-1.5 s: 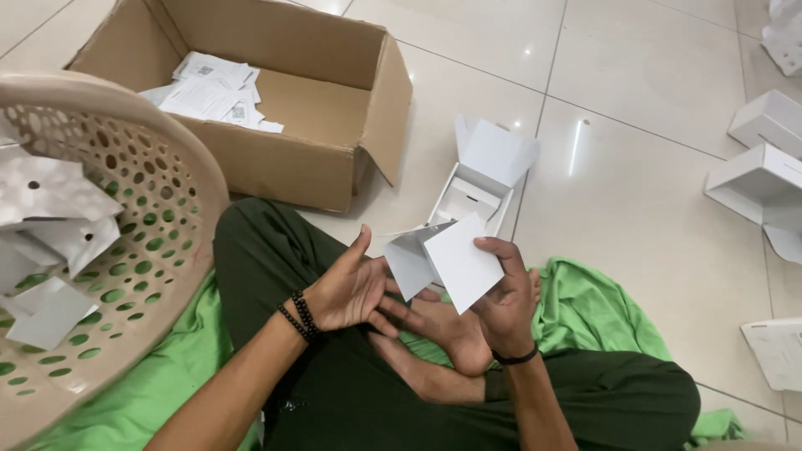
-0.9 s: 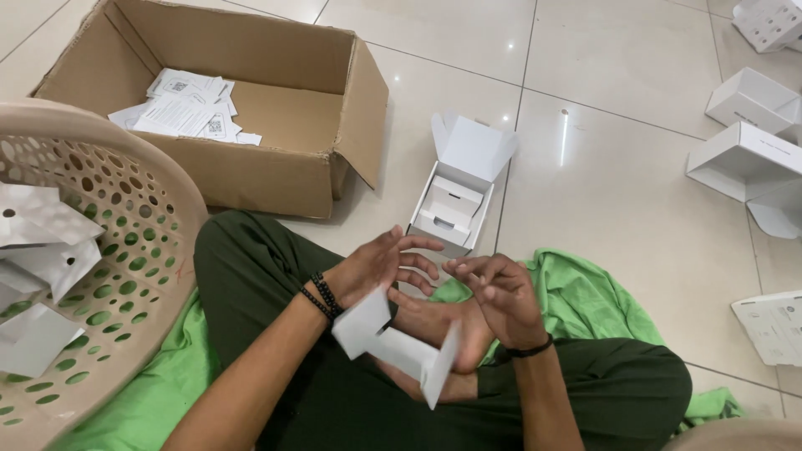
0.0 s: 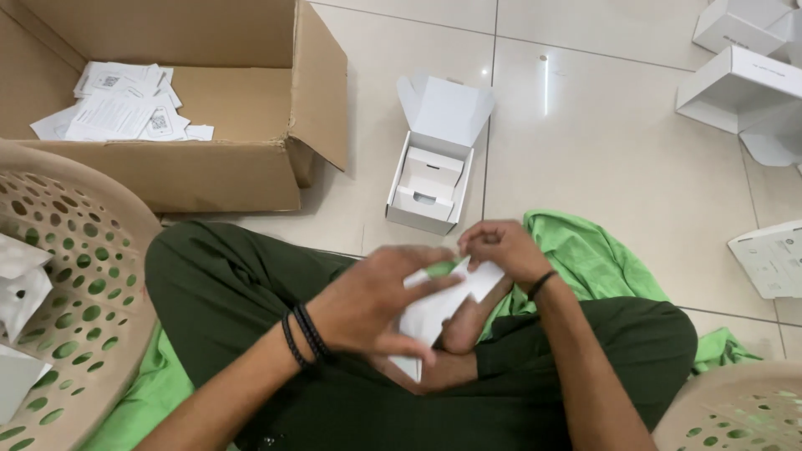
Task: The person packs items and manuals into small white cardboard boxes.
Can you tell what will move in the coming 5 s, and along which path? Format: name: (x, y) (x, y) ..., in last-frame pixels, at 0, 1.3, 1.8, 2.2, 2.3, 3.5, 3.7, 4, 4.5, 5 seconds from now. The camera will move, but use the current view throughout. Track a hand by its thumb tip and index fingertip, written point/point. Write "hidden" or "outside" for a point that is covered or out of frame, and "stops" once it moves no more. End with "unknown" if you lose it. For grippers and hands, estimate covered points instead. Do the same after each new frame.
folded white cardboard insert: (439, 307) (427, 90) (426, 90) (422, 98) (420, 105) (428, 101) (428, 101) (428, 101) (428, 101) hidden
small white product box: (431, 182) (435, 182) (441, 185) (438, 189) (437, 192) (427, 182) (432, 148) (441, 143) (441, 139) (440, 158)
left hand: (429, 347)/(452, 272) (422, 182)/(419, 125) (421, 182)/(426, 129) (416, 184)/(425, 137) (412, 185)/(422, 138) (379, 80)/(384, 106) (365, 65)/(387, 76) (359, 96)/(391, 99) (382, 95)/(402, 99) (408, 124)/(408, 124)
right hand: (468, 247)/(462, 247) (475, 163)/(485, 144) (472, 164)/(491, 146) (466, 165)/(491, 148) (454, 172)/(482, 151) (499, 79)/(468, 98) (537, 60)/(493, 65) (552, 87)/(498, 84) (515, 89)/(486, 91) (468, 141)/(469, 131)

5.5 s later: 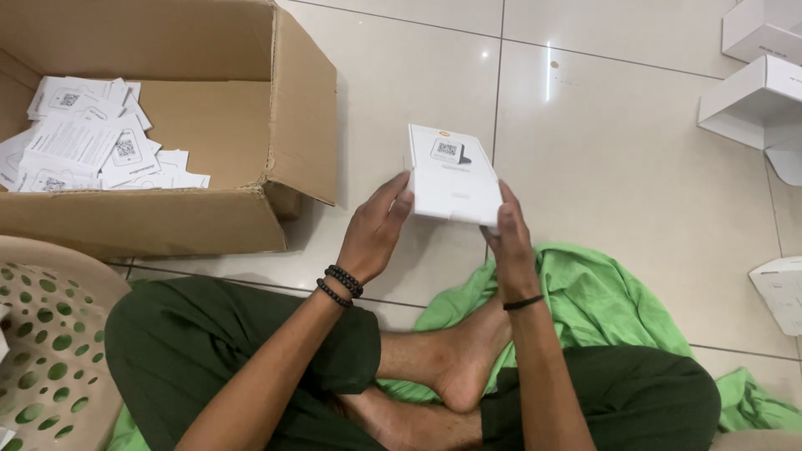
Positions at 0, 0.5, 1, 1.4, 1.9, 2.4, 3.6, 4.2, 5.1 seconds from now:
small white product box: (451, 179) (451, 191) (453, 197) (469, 144) (473, 96) hidden hidden hidden hidden
small white product box: (781, 293) (781, 293) (781, 293) (781, 293) hidden hidden outside (714, 202) (543, 192)
left hand: (407, 196)/(401, 179) (393, 174)/(403, 172) (429, 207)/(407, 173) (416, 205)/(400, 154) (412, 239)/(395, 167) (412, 241)/(397, 169) (593, 278)/(584, 233) (515, 228)/(494, 197) (473, 162)/(479, 156)
right hand: (505, 205)/(498, 183) (522, 188)/(503, 165) (476, 197)/(491, 168) (489, 185)/(531, 174) (452, 113)/(487, 111) (395, 170)/(397, 144) (791, 246)/outside (656, 213)/(704, 201) (538, 239)/(577, 181)

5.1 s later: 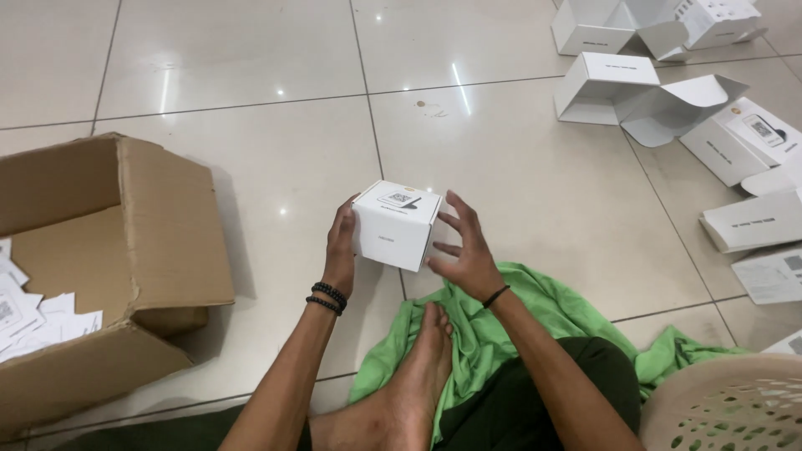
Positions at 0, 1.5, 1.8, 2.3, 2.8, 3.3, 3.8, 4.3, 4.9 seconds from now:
small white product box: (396, 224) (312, 283) (315, 269) (316, 279) stops
folded QR code manual: hidden hidden hidden hidden hidden hidden (20, 276) (54, 273) outside
left hand: (344, 209)/(359, 197) (295, 304)/(294, 283) (292, 303)/(272, 281) outside outside (58, 317)/(47, 270) (59, 312)/(59, 273) (87, 298)/(52, 281) outside
right hand: (429, 260)/(446, 198) (351, 179)/(306, 143) (329, 259)/(318, 220) (117, 279)/(84, 250) (53, 329)/(56, 305) (85, 334)/(67, 297) (73, 335)/(64, 297) (78, 334)/(74, 299) (66, 270)/(57, 227)

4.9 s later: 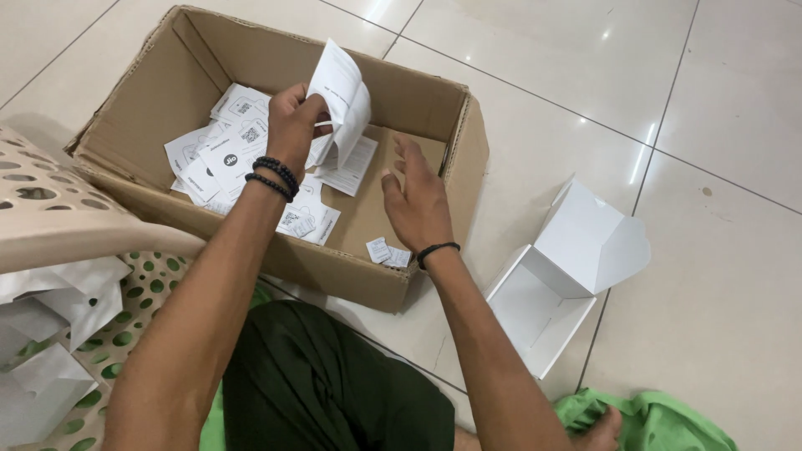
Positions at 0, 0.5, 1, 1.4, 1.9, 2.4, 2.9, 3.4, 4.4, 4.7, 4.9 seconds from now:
small white product box: (541, 304) (541, 304) (541, 304) (541, 304) (541, 304) (541, 304) (541, 304) (541, 304) (526, 298) (536, 305) (541, 331)
folded QR code manual: (338, 100) (378, 111) (400, 155) (377, 145) (366, 159) (366, 158) (393, 154) (476, 241) hidden hidden hidden
Jio logo card: (231, 159) (231, 159) (231, 159) (231, 159) (231, 159) (205, 136) (274, 118) (507, 250) (511, 304) (517, 320) (517, 320)
left hand: (323, 104)/(330, 107) (327, 102)/(341, 98) (387, 177)/(395, 150) (359, 156)/(366, 141) (266, 122)/(254, 109) (240, 150)/(238, 114) (253, 80)/(259, 77) (486, 175)/(485, 164) (491, 316)/(482, 290) (494, 313)/(484, 282) (506, 352)/(504, 320)
right hand: (386, 177)/(398, 138) (404, 142)/(426, 123) (416, 152)/(413, 134) (388, 165)/(416, 122) (385, 167)/(392, 167) (385, 163)/(391, 161) (408, 164)/(410, 152) (496, 226)/(496, 205) (519, 300)/(555, 268) (526, 347)/(555, 312) (547, 413)/(571, 381)

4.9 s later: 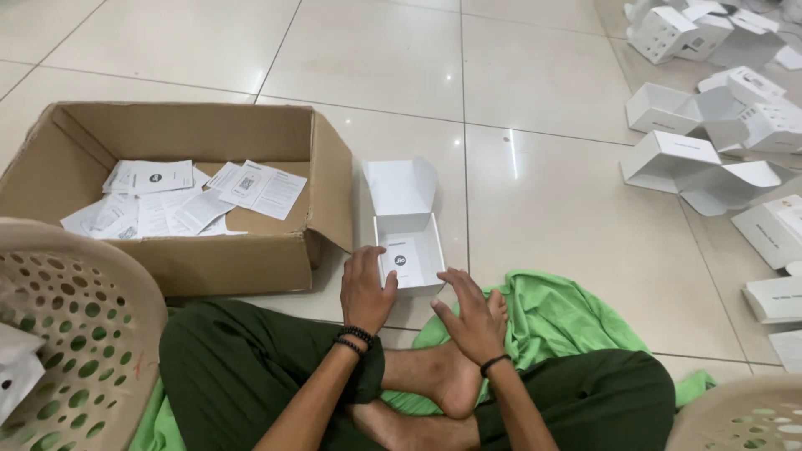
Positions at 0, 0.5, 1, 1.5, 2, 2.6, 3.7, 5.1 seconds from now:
small white product box: (409, 248) (409, 248) (409, 248) (409, 248) (409, 248) (387, 233) (314, 286) (395, 243)
slotted white cardboard tray: hidden outside outside (735, 391) (423, 229) (378, 228) (314, 290) hidden
folded white cardboard insert: outside outside outside outside outside outside (69, 376) (408, 248)
left hand: (393, 274)/(382, 250) (505, 338)/(505, 309) outside (653, 355)/(664, 321) (401, 227)/(406, 214) (359, 225)/(362, 208) (71, 367)/(28, 330) (383, 278)/(368, 222)
right hand: (435, 303)/(442, 274) (530, 355)/(543, 330) outside (678, 427)/(684, 393) (427, 261)/(413, 248) (392, 240)/(377, 231) outside/(102, 371) (450, 229)/(443, 210)

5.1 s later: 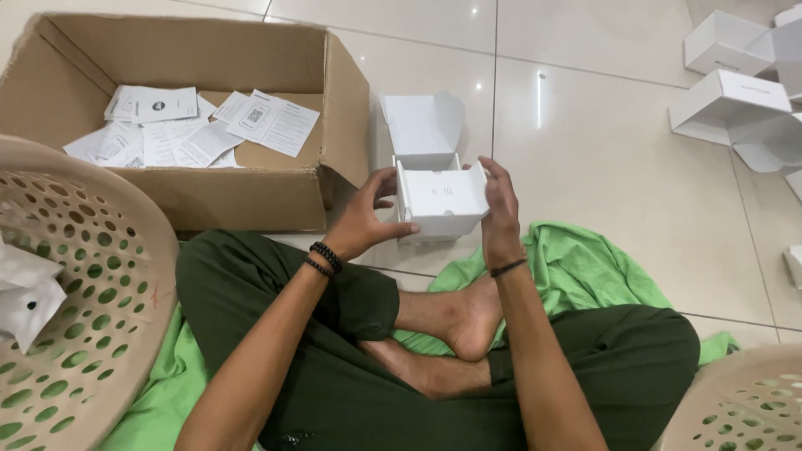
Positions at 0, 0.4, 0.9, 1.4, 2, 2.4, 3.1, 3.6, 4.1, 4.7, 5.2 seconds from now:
small white product box: (432, 194) (432, 193) (432, 192) (428, 193) (434, 200) (434, 194) (447, 194) (446, 186) (453, 187) (452, 192) (455, 194)
folded white cardboard insert: (442, 200) (435, 183) (429, 193) (428, 195) (424, 195) (412, 194) (445, 183) (447, 180) (447, 180) hidden hidden
left hand: (416, 231)/(400, 170) (415, 211)/(398, 152) (409, 222)/(397, 169) (417, 220)/(407, 184) (403, 226)/(401, 173) (410, 235)/(403, 189) (434, 195)/(433, 139) (414, 103)/(425, 121) (400, 122)/(430, 135) (419, 187)/(416, 188) (417, 160)/(410, 182)
right hand: (491, 182)/(483, 160) (467, 179)/(469, 153) (460, 189)/(461, 166) (453, 190)/(460, 170) (410, 229)/(413, 173) (410, 232)/(405, 189) (457, 227)/(485, 176) (514, 115)/(494, 120) (527, 127)/(486, 129) (484, 194)/(485, 186) (518, 174)/(499, 166)

